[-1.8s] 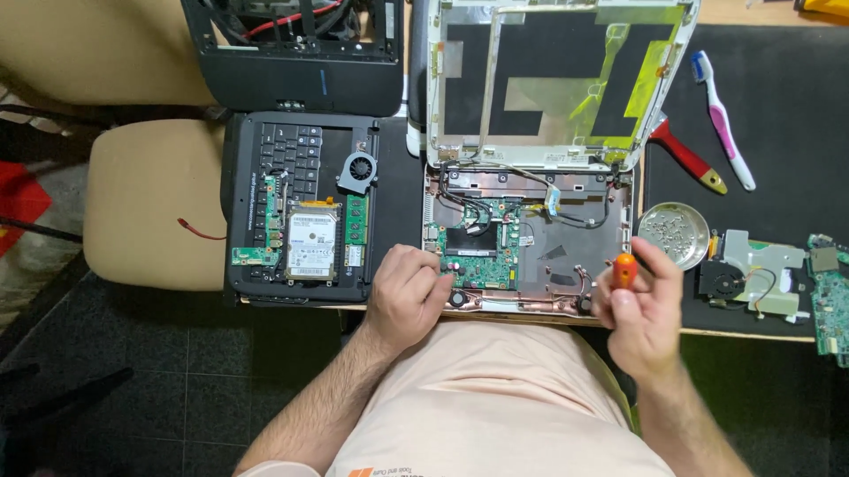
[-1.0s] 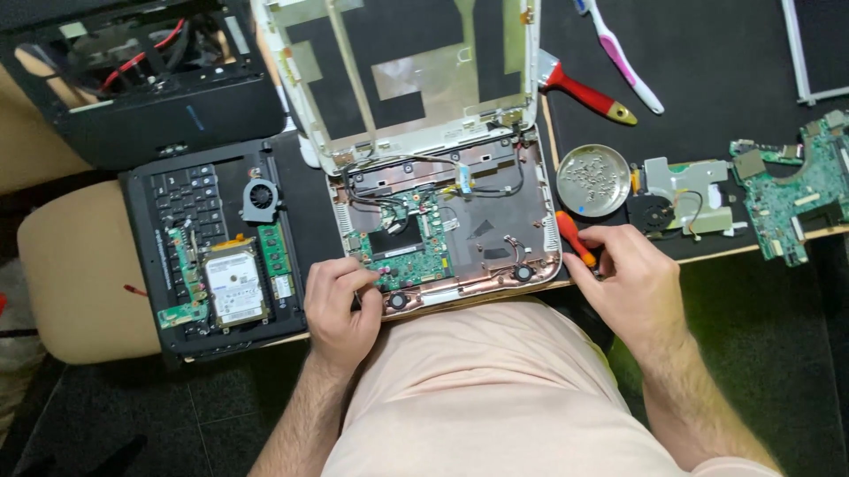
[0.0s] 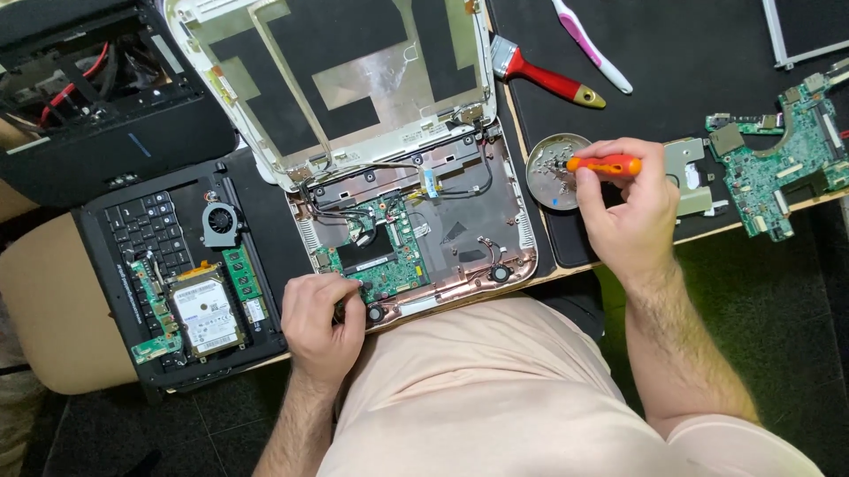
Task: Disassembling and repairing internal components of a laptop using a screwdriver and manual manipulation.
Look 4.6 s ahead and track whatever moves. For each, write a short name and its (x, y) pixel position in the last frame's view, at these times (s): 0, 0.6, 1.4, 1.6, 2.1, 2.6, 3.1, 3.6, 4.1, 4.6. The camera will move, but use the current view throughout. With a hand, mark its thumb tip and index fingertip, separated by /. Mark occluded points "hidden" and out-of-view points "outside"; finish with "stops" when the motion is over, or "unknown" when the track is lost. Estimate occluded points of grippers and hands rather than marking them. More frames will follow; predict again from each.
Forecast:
orange-handled screwdriver: (600, 164) (611, 164) (622, 155) (621, 158) (484, 201) (454, 208) (453, 213) (429, 227) (365, 172) (325, 188)
left hand: (348, 284)/(360, 285) (347, 284)/(360, 285) (348, 286)/(357, 287) (347, 287)/(356, 288) (374, 275)/(368, 280) (384, 257)/(381, 254) (385, 256)/(383, 253) (296, 292)/(291, 290) (377, 266)/(336, 240) (374, 250)/(332, 220)
right hand: (580, 164)/(601, 152) (590, 164)/(613, 150) (608, 157)/(628, 141) (606, 161)/(625, 145) (469, 209)/(496, 155) (442, 221)/(463, 164) (440, 225)/(459, 172) (425, 238)/(444, 203) (369, 196)/(355, 137) (335, 203)/(307, 165)

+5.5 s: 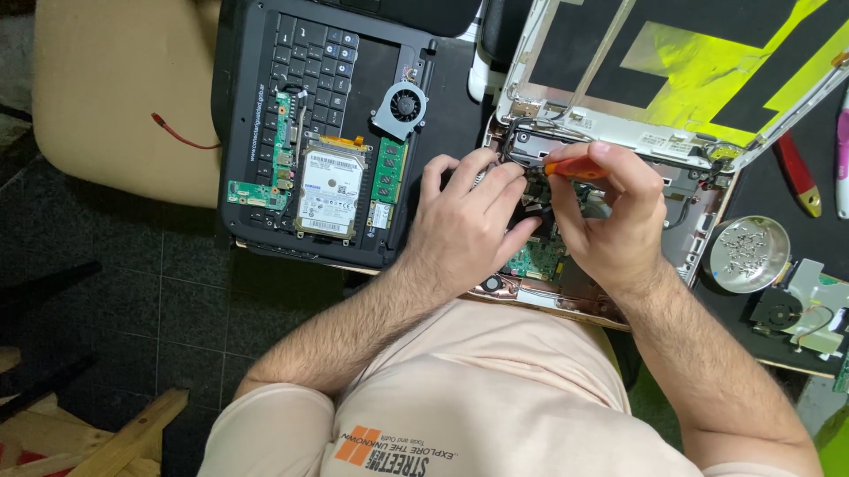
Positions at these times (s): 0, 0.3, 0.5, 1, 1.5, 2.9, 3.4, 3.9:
left hand: (534, 216)/(520, 182) (534, 216)/(520, 183) (534, 217)/(521, 182) (532, 217)/(519, 182) (533, 216)/(520, 181) (520, 196)/(514, 194) (526, 196)/(515, 189) (528, 208)/(519, 179)
right hand: (555, 171)/(596, 140) (556, 172)/(596, 138) (556, 171)/(598, 137) (559, 168)/(603, 136) (557, 169)/(598, 135) (562, 187)/(620, 145) (561, 189)/(620, 150) (549, 178)/(601, 149)

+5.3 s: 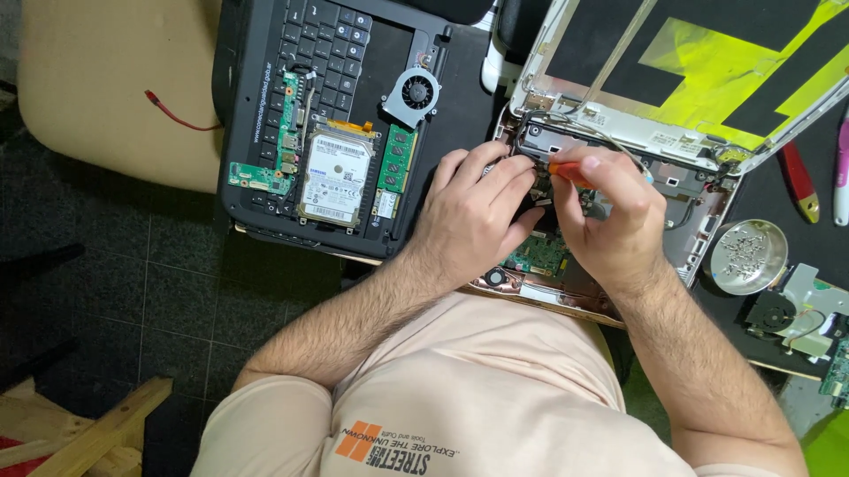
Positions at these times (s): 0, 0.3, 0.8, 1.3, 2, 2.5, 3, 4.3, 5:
orange-handled screwdriver: (566, 171) (574, 162) (575, 156) stops
left hand: (539, 207)/(531, 174) (538, 215)/(532, 182) (546, 230)/(530, 186) stops
right hand: (554, 168)/(584, 153) (561, 166)/(606, 145) (558, 155)/(593, 136) (556, 158)/(587, 136) (561, 156)/(597, 142) (553, 155)/(587, 136) (552, 168)/(595, 145) (554, 156)/(586, 142) (551, 157)/(582, 136)

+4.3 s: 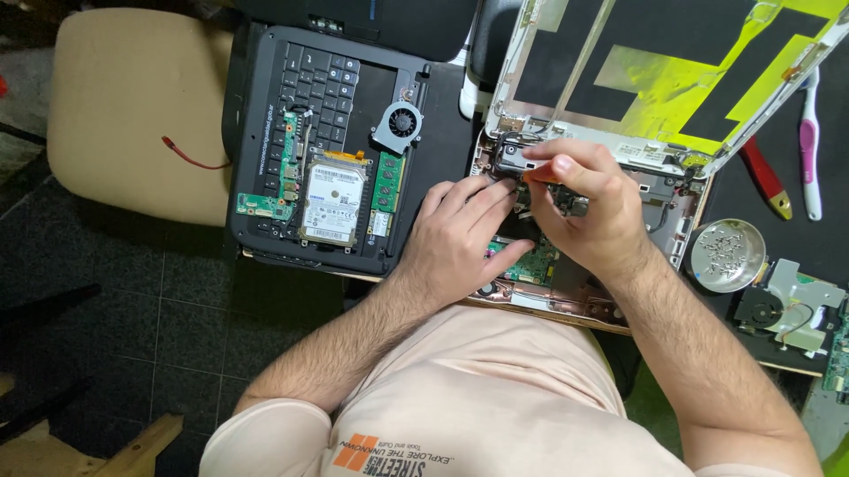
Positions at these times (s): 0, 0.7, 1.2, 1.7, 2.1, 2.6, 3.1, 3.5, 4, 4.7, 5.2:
orange-handled screwdriver: (541, 174) (538, 170) (532, 174) (536, 169) (538, 170) (543, 171) (542, 174) (544, 173) (651, 264) (679, 298) (631, 294)
left hand: (531, 242)/(514, 198) (532, 242)/(515, 198) (531, 242)/(515, 200) (529, 242)/(521, 196) (528, 241)/(521, 194) (528, 241)/(521, 195) (529, 241)/(520, 196) (529, 241)/(520, 196) (532, 251)/(517, 200) (465, 288)/(445, 294) (402, 232)/(377, 218)
right hand: (527, 171)/(548, 155) (524, 172)/(544, 150) (525, 175)/(535, 163) (528, 173)/(545, 158) (528, 172)/(545, 161) (530, 171)/(557, 163) (532, 174)/(563, 167) (531, 171)/(556, 158) (639, 280)/(678, 263) (657, 292)/(671, 277) (614, 277)/(615, 273)

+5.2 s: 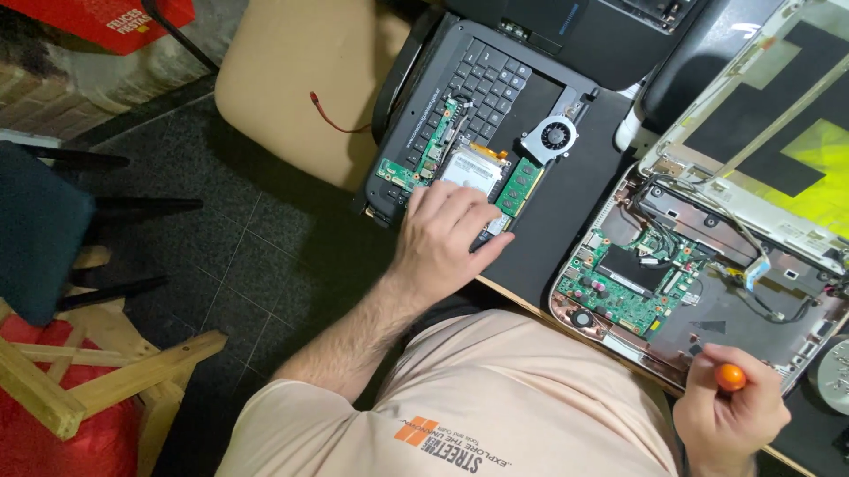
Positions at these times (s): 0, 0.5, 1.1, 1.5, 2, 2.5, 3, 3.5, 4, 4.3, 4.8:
orange-handled screwdriver: (728, 376) (708, 376) (694, 369) (679, 314) (703, 237) (685, 231) (692, 231) (685, 232) (684, 232) (684, 235) (733, 240)
small silver cooling fan: (552, 138) (555, 139) (615, 249) (614, 246) (621, 241) (619, 238) (633, 228) (632, 225) (632, 227) (628, 226) (625, 224)
left hand: (513, 235)/(496, 215) (552, 168)/(544, 122) (581, 261)/(606, 228) (582, 255)/(620, 226) (588, 252)/(625, 215) (584, 250)/(628, 198) (596, 235)/(635, 195) (607, 229)/(616, 218) (621, 237)/(623, 214) (615, 239)/(610, 214) (597, 225)/(599, 219)
right hand: (713, 352)/(715, 348) (691, 360)/(708, 352) (683, 360)/(674, 345) (670, 312)/(676, 288) (706, 258)/(709, 228) (678, 241)/(682, 218) (682, 237)/(688, 219) (671, 238)/(680, 220) (671, 238)/(679, 219) (669, 238)/(677, 220) (703, 236)/(688, 232)

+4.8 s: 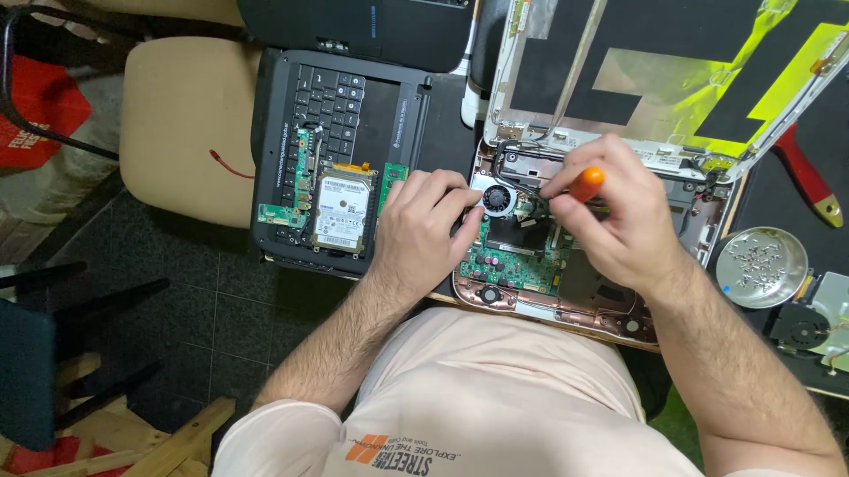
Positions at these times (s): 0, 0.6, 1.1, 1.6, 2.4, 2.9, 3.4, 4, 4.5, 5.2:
orange-handled screwdriver: (584, 186) (568, 196) (577, 193) (574, 195) (577, 194) (586, 187) (565, 180) (521, 159) hidden hidden
left hand: (477, 205)/(476, 198) (471, 201)/(474, 199) (472, 200)/(479, 192) (474, 197)/(482, 189) (487, 215)/(486, 176) (485, 217)/(485, 176) (481, 212)/(480, 176) (482, 214)/(480, 184) (488, 212)/(487, 167) (486, 230)/(484, 208)
right hand: (556, 190)/(546, 190) (541, 189)/(566, 184) (550, 182)/(576, 182) (546, 185)/(576, 183) (549, 184)/(579, 181) (558, 178)/(591, 173) (539, 183)/(571, 148) (505, 169)/(509, 144) (527, 176)/(504, 179) (526, 179)/(492, 169)

